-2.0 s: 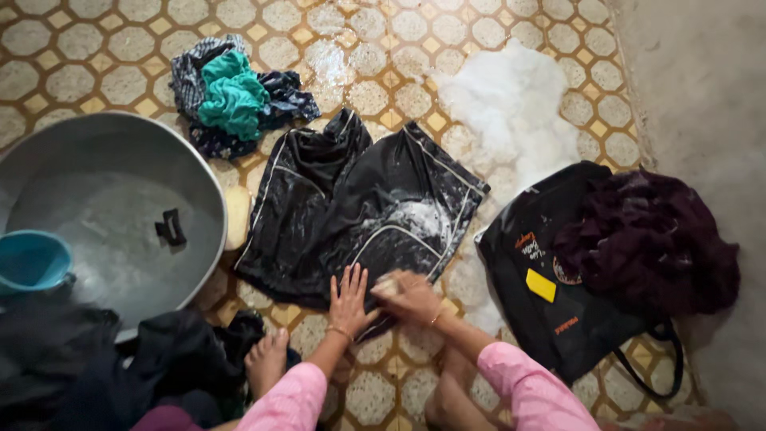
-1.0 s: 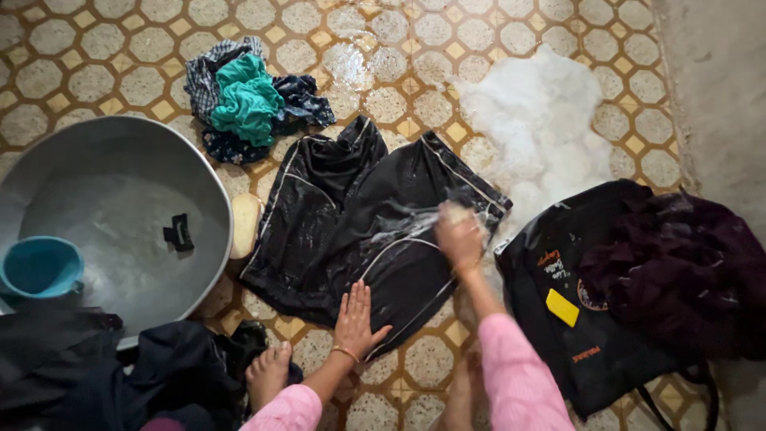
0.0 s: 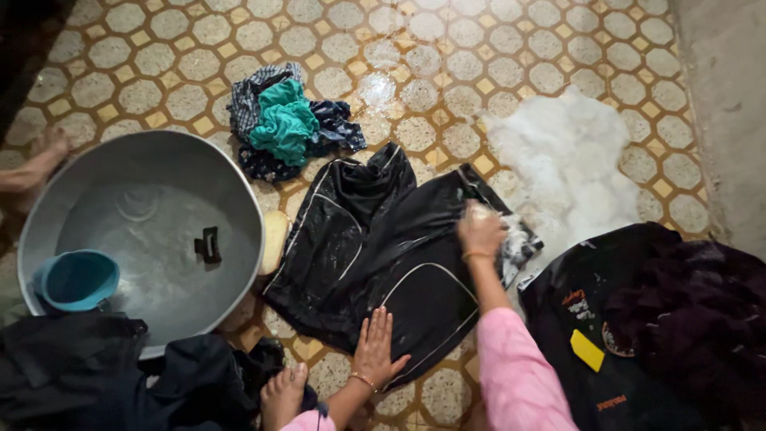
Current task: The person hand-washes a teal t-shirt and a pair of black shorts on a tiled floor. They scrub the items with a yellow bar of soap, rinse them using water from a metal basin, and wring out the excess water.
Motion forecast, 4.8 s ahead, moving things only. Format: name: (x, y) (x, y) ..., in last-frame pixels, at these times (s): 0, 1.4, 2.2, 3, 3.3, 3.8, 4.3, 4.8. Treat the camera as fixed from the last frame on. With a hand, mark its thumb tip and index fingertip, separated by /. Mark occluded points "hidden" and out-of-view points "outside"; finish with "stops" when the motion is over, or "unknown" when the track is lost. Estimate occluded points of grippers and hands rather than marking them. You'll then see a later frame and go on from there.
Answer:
black shorts with white piping: (389, 263) (399, 272) (395, 275) (418, 259) (407, 271) (413, 264) (409, 263) (407, 270)
cream oval scrub brush: (478, 214) (466, 289) (440, 215) (348, 321) (379, 209) (364, 216) (349, 195) (423, 294)
left hand: (409, 356)/(386, 313) (409, 367)/(403, 344) (396, 423)/(417, 371) (399, 397)/(413, 347) (398, 402)/(412, 350) (408, 401)/(415, 347) (406, 396)/(413, 351) (354, 338)/(358, 328)
right hand: (451, 216)/(453, 210) (452, 299)/(469, 274) (419, 230)/(420, 213) (349, 314)/(342, 296) (369, 232)/(364, 213) (354, 236)/(351, 214) (336, 213)/(334, 190) (407, 299)/(418, 274)

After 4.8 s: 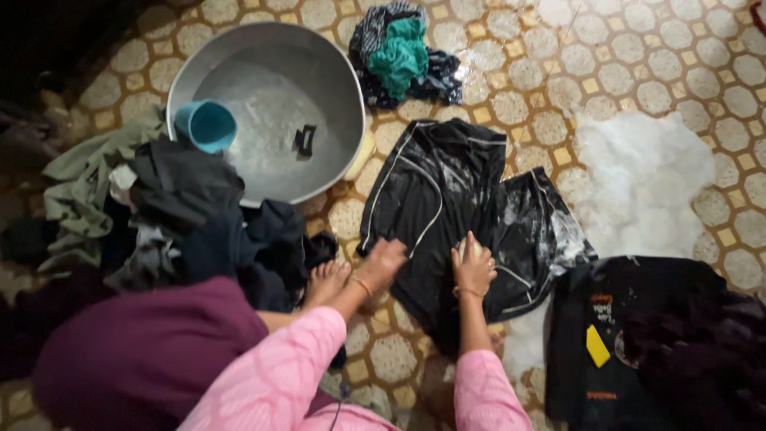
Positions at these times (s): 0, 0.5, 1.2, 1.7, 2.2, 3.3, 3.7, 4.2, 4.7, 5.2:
black shorts with white piping: (464, 225) (475, 231) (485, 224) (485, 217) (485, 218) (482, 223) (478, 227) (479, 237) (488, 245) (478, 247)
cream oval scrub brush: (469, 251) (472, 260) (428, 252) (422, 258) (429, 261) (415, 234) (487, 167) (508, 217) stops
left hand: (399, 266)/(405, 259) (428, 265)/(433, 257) (432, 330)/(452, 300) (433, 329)/(453, 297) (434, 328)/(454, 295) (430, 332)/(450, 296) (435, 324)/(458, 294) (441, 198)/(431, 193) (455, 248)/(445, 246) (457, 239)/(443, 237)
right hand: (453, 251)/(471, 233) (463, 255)/(483, 244) (411, 253)/(403, 238) (405, 249)/(399, 233) (411, 255)/(407, 242) (402, 246)/(396, 231) (472, 168)/(487, 152) (493, 212)/(514, 199) stops

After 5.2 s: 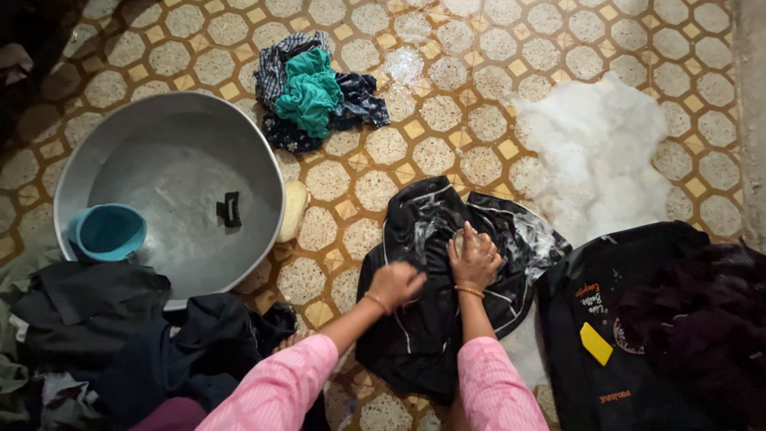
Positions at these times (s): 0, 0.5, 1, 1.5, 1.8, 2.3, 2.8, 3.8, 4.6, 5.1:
black shorts with white piping: (445, 281) (443, 281) (443, 280) (438, 281) (442, 291) (437, 313) (452, 329) (433, 272) (425, 322) (437, 319)
cream oval scrub brush: (468, 244) (468, 244) (465, 245) (466, 244) (459, 238) (457, 296) (468, 297) (435, 230) (400, 288) (416, 287)
left hand: (421, 278)/(407, 279) (405, 212)/(402, 204) (386, 174)/(385, 168) (401, 272)/(396, 264) (407, 319)/(398, 305) (407, 357)/(399, 348) (417, 300)/(404, 286) (392, 294)/(383, 259) (184, 227)/(194, 228) (379, 268)/(377, 261)
right hand: (451, 241)/(468, 223) (451, 242)/(467, 225) (450, 243)/(467, 225) (449, 240)/(465, 223) (441, 241)/(458, 221) (439, 307)/(461, 274) (448, 308)/(478, 283) (415, 236)/(431, 212) (431, 272)/(423, 266) (393, 258)/(396, 246)

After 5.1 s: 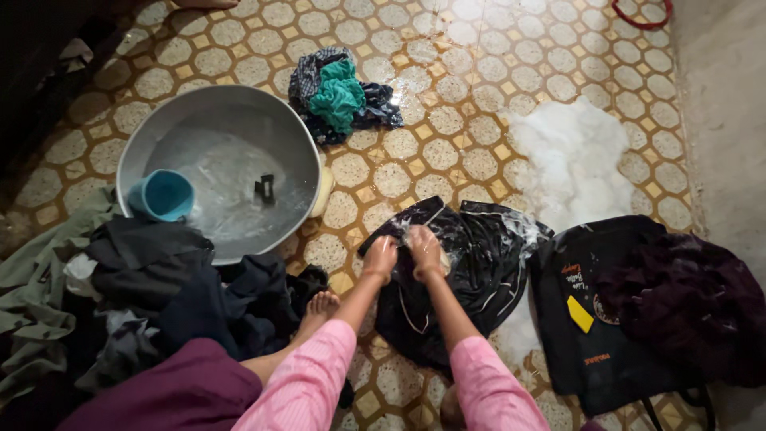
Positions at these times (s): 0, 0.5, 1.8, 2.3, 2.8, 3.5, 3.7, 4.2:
black shorts with white piping: (449, 281) (451, 272) (444, 265) (440, 275) (451, 287) (470, 274) (464, 268) (461, 280)
cream oval scrub brush: (431, 254) (396, 231) (441, 184) (463, 254) (482, 276) (449, 218) (450, 206) (495, 184)
left hand: (397, 241)/(394, 237) (388, 270)/(369, 240) (391, 271)/(369, 237) (387, 265)/(370, 233) (399, 234)/(392, 231) (442, 318)/(447, 294) (443, 313)/(447, 293) (445, 308)/(446, 299)
right hand: (412, 229)/(413, 220) (397, 244)/(386, 230) (432, 195)/(433, 186) (448, 267)/(469, 243) (473, 270)/(497, 263) (441, 232)/(436, 217) (443, 215)/(442, 195) (476, 197)/(490, 177)

